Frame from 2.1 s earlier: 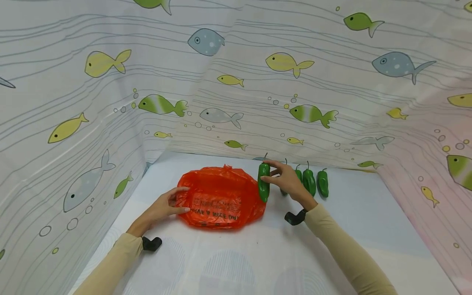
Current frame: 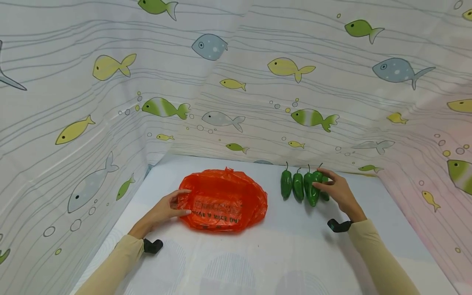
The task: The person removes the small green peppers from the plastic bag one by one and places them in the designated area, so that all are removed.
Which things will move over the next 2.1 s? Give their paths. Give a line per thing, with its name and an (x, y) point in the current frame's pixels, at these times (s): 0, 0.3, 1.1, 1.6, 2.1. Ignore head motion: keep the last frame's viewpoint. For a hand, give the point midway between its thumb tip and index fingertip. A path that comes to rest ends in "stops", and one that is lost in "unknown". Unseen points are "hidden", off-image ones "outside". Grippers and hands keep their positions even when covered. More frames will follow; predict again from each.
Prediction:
small green pepper: (314, 188) (321, 189) (334, 193) stops
right hand: (312, 176) (319, 177) (332, 181) stops

